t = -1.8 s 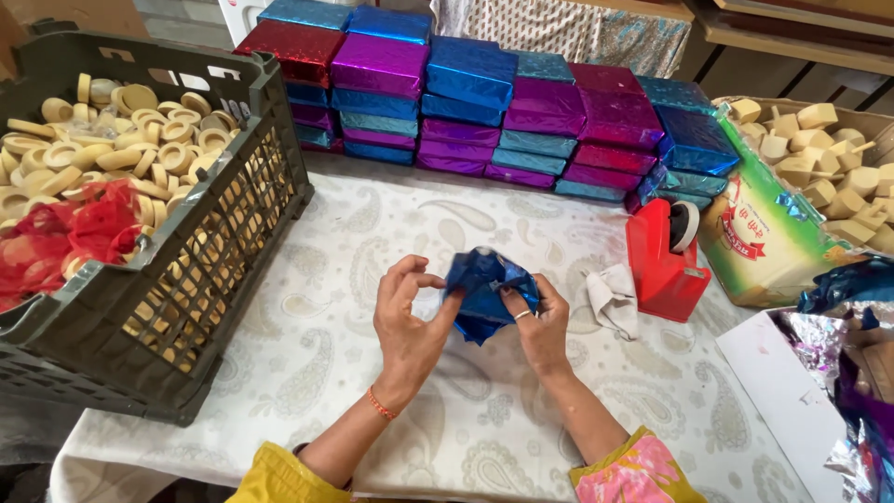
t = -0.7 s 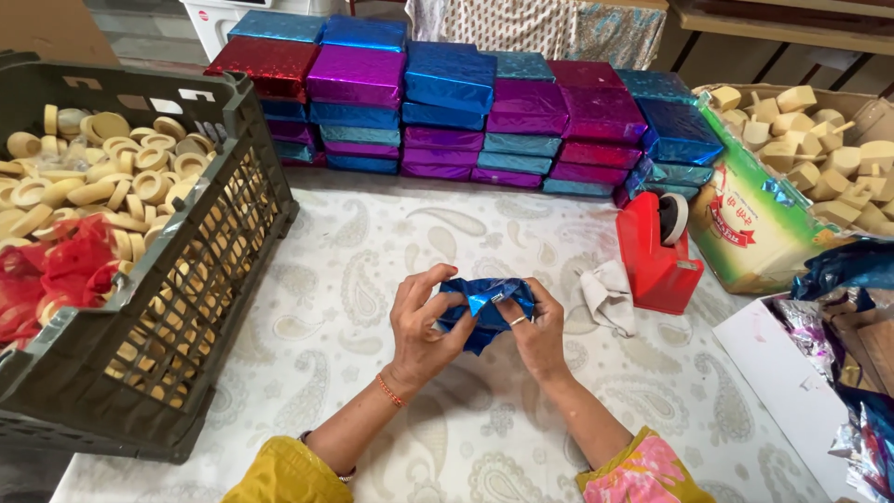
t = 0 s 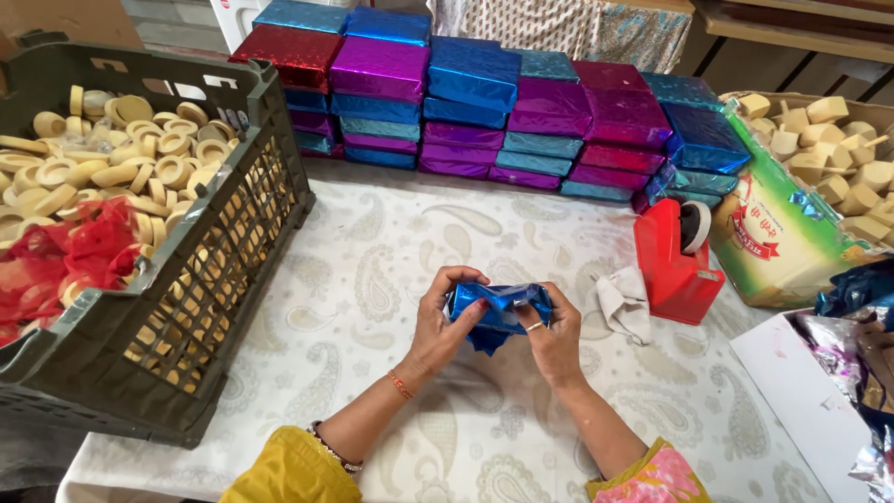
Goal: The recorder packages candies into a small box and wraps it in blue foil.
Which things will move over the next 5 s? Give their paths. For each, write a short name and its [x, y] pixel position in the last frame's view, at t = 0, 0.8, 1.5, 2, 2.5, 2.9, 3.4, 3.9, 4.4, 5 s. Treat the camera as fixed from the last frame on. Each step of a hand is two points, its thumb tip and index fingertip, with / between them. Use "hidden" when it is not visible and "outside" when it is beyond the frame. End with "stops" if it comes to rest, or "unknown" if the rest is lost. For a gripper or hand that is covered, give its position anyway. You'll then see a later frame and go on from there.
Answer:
left hand: [484, 304]/[478, 277] [492, 305]/[488, 287] [495, 302]/[492, 289] [492, 305]/[496, 287] [483, 307]/[496, 293] stops
right hand: [517, 303]/[519, 301] [517, 305]/[521, 300] [514, 304]/[521, 283] [519, 313]/[521, 294] [525, 324]/[522, 300] [521, 323]/[515, 309] [508, 330]/[512, 315] [494, 336]/[505, 307] [508, 322]/[511, 311] [502, 341]/[512, 319]

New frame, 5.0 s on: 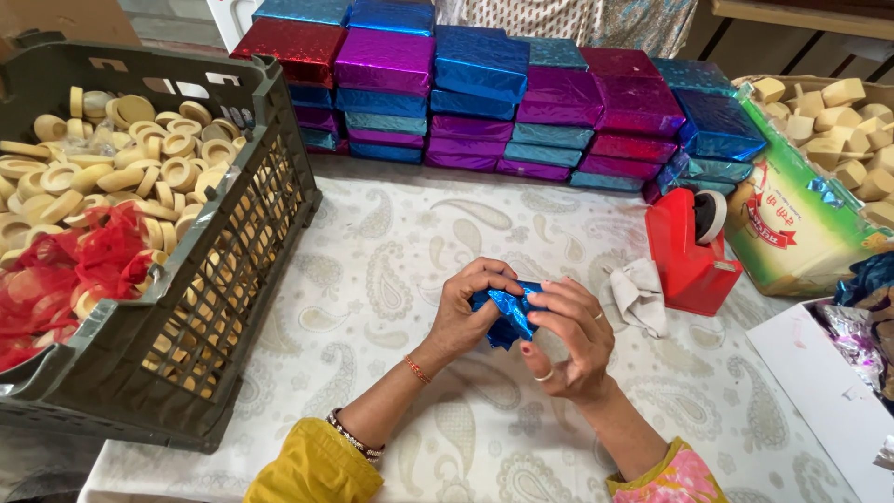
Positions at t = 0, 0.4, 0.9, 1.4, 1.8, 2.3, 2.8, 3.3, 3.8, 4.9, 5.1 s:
small box wrapped in blue foil: [507, 310] [510, 310] [508, 308] [507, 311] [504, 309] [505, 305] [508, 307] [510, 306] [511, 305] [514, 293] [516, 292]
left hand: [500, 300]/[518, 293] [501, 300]/[519, 293] [500, 304]/[518, 290] [503, 305]/[518, 292] [512, 305]/[518, 289] [511, 296]/[518, 282] [516, 303]/[519, 282] [505, 294]/[517, 283] [504, 297]/[519, 292] [519, 299]/[512, 271] [512, 297]/[515, 264]
right hand: [523, 336]/[533, 314] [530, 310]/[533, 305] [529, 321]/[535, 314] [527, 304]/[533, 304] [524, 302]/[529, 305] [524, 300]/[531, 295] [532, 288]/[540, 287] [530, 301]/[533, 294] [528, 301]/[532, 276] stops

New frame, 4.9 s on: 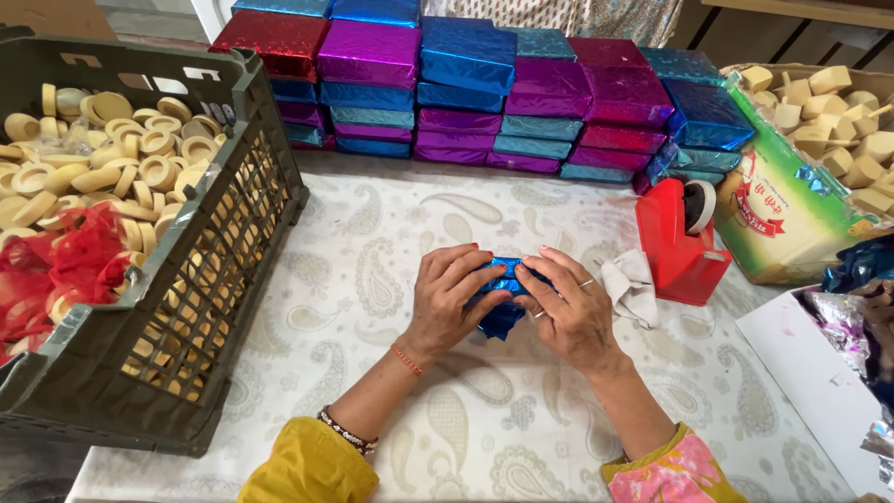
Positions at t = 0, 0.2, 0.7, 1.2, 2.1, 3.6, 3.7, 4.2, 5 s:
small box wrapped in blue foil: [503, 289] [505, 288] [510, 285] [512, 283] [514, 281] [523, 278] stops
right hand: [517, 296]/[518, 269] [518, 294]/[519, 268] [559, 273]/[565, 253] [538, 278]/[539, 260] [531, 284]/[535, 266] [721, 238]/[725, 245] [718, 236]/[718, 242] [720, 234]/[718, 239] [721, 253]/[737, 243]

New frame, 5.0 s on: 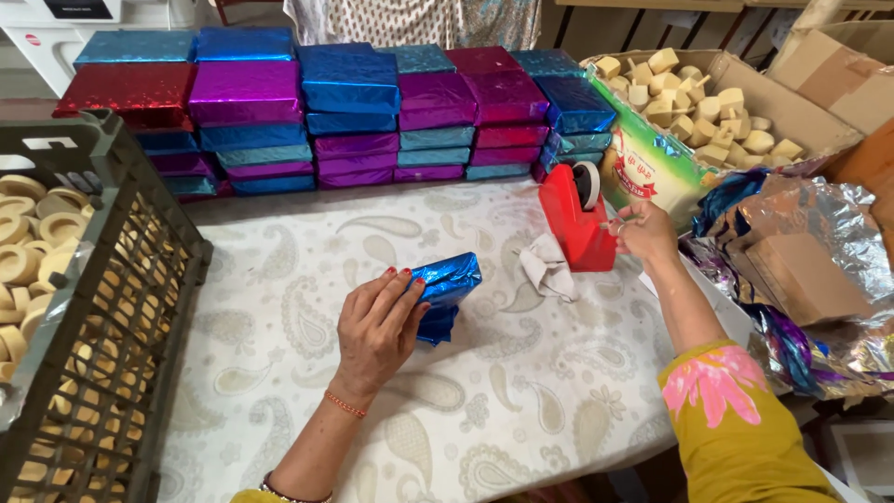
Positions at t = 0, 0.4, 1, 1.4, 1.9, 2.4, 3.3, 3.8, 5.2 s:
piece of clear tape: [612, 222] [614, 228] [610, 226] [609, 227] [611, 227] [611, 233] [446, 290] [445, 289] hidden
left hand: [426, 299]/[421, 280] [426, 301]/[420, 280] [424, 301]/[419, 281] [425, 301]/[420, 282] [424, 301]/[420, 281] [426, 301]/[420, 280] [432, 313]/[429, 292] [435, 317]/[432, 299] [434, 307]/[392, 256]
right hand: [611, 226]/[621, 214] [610, 232]/[618, 228] [625, 219]/[611, 240] [610, 232]/[607, 238] [614, 234]/[609, 237] [609, 239]/[606, 248] [454, 289]/[451, 299] [454, 291]/[463, 309] [476, 289]/[478, 281]

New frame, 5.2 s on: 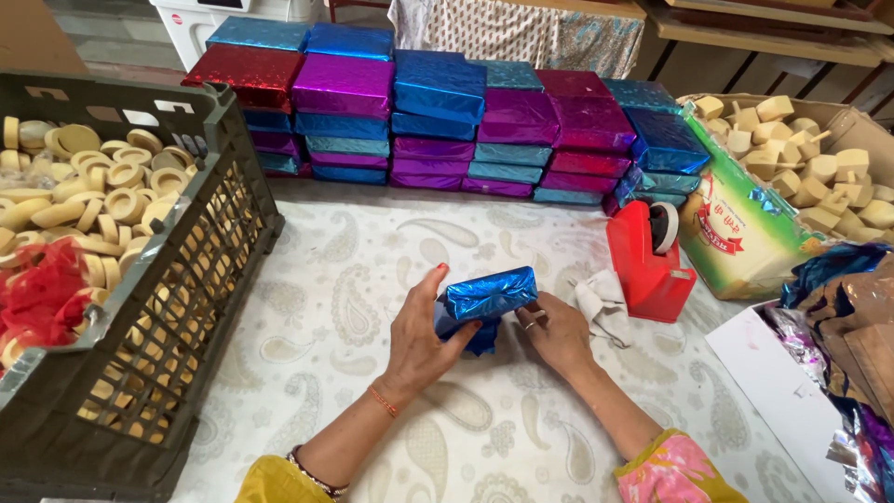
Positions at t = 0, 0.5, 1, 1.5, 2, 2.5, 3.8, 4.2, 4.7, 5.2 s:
small box wrapped in blue foil: [483, 305] [482, 301] [466, 291] [462, 277] [464, 278] [488, 277] [496, 326] [489, 319] stops
left hand: [476, 323]/[444, 266] [472, 332]/[454, 292] [455, 308]/[447, 287] [436, 293]/[444, 286] [462, 317]/[450, 290] [472, 326]/[461, 293] [462, 340]/[450, 287] [447, 322]/[452, 295] [450, 319]/[453, 308] [450, 332]/[463, 306]
right hand: [521, 313]/[525, 305] [523, 314]/[523, 307] [525, 315]/[524, 305] [485, 360]/[480, 336] [502, 337]/[478, 320] [518, 313]/[506, 300] [502, 338]/[514, 298] [504, 333]/[518, 301] [497, 337]/[517, 299] [505, 327]/[514, 300]

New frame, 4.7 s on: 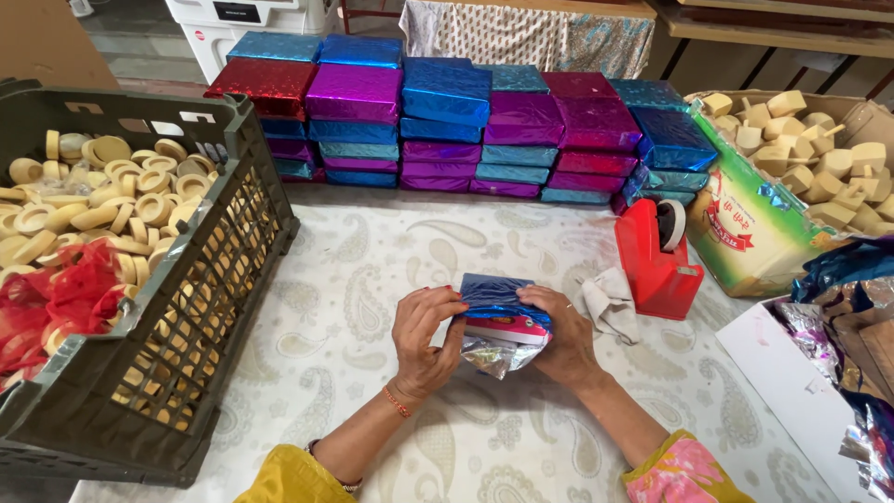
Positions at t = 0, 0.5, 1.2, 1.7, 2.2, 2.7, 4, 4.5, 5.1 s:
small box wrapped in blue foil: [500, 319] [500, 313] [497, 313] [495, 310] [492, 309] [485, 307] [512, 301] [508, 318] [511, 328]
left hand: [460, 316]/[463, 305] [460, 330]/[473, 303] [480, 326]/[487, 316] [490, 343]/[492, 327] [496, 354]/[506, 349] [504, 360]/[506, 347] [494, 337]/[445, 257] [504, 354]/[461, 271] [494, 350]/[476, 289]
right hand: [507, 335]/[526, 297] [515, 326]/[523, 298] [518, 337]/[509, 311] [515, 331]/[513, 306] [526, 332]/[513, 307] [522, 326]/[520, 300] [519, 329]/[540, 289] [512, 346]/[528, 305] [527, 356]/[528, 300]

